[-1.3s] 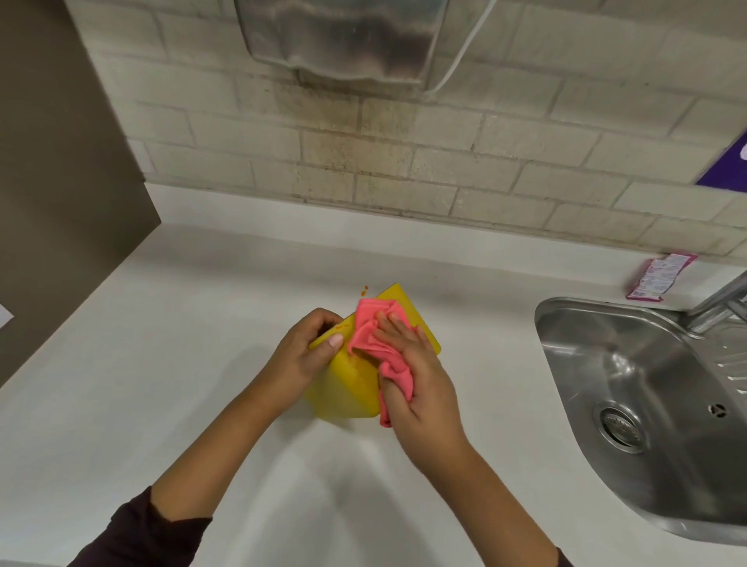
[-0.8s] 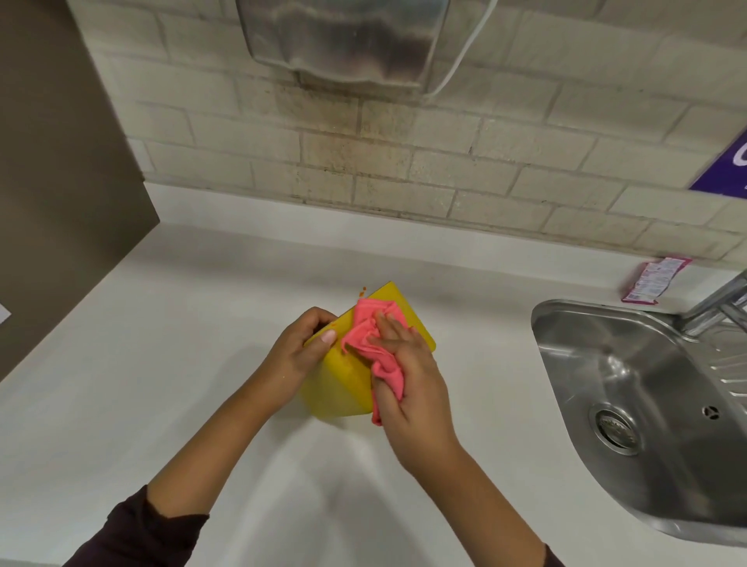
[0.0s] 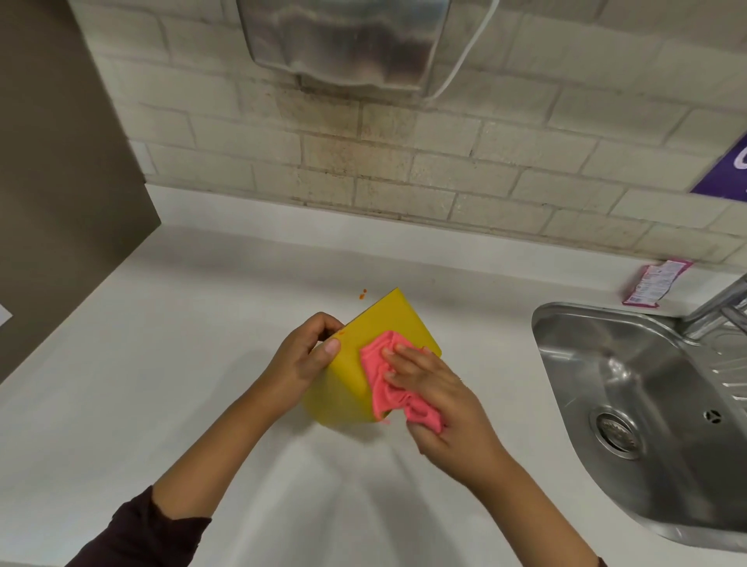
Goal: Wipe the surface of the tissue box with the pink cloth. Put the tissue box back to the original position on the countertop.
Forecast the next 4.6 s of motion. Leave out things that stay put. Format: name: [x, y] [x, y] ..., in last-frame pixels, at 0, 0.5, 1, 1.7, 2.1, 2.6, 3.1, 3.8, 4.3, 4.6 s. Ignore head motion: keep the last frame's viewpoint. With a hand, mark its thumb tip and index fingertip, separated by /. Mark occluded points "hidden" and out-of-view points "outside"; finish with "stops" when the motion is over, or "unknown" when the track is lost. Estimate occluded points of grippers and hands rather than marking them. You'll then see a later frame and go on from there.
yellow tissue box: [368, 358] [365, 358] [374, 359] [371, 353] [334, 354] [331, 372] [331, 375] [331, 375] [331, 375] [337, 372]
pink cloth: [392, 379] [356, 329] [358, 374] [443, 391] [444, 430] [480, 450] [534, 470] [686, 540] [639, 532] [639, 532]
left hand: [339, 337]/[345, 338] [341, 339]/[350, 330] [327, 336]/[357, 335] [373, 371]/[359, 335] [367, 381]/[347, 334] [400, 422]/[375, 364] [446, 393]/[450, 383] [549, 459]/[556, 453] [378, 396]/[381, 390] [324, 391]/[306, 356]
right hand: [407, 398]/[382, 363] [356, 347]/[343, 300] [363, 395]/[341, 374] [437, 367]/[412, 370] [444, 418]/[433, 406] [479, 437]/[465, 430] [523, 460]/[509, 450] [579, 513]/[583, 492] [434, 422]/[433, 389] [376, 402]/[387, 357]

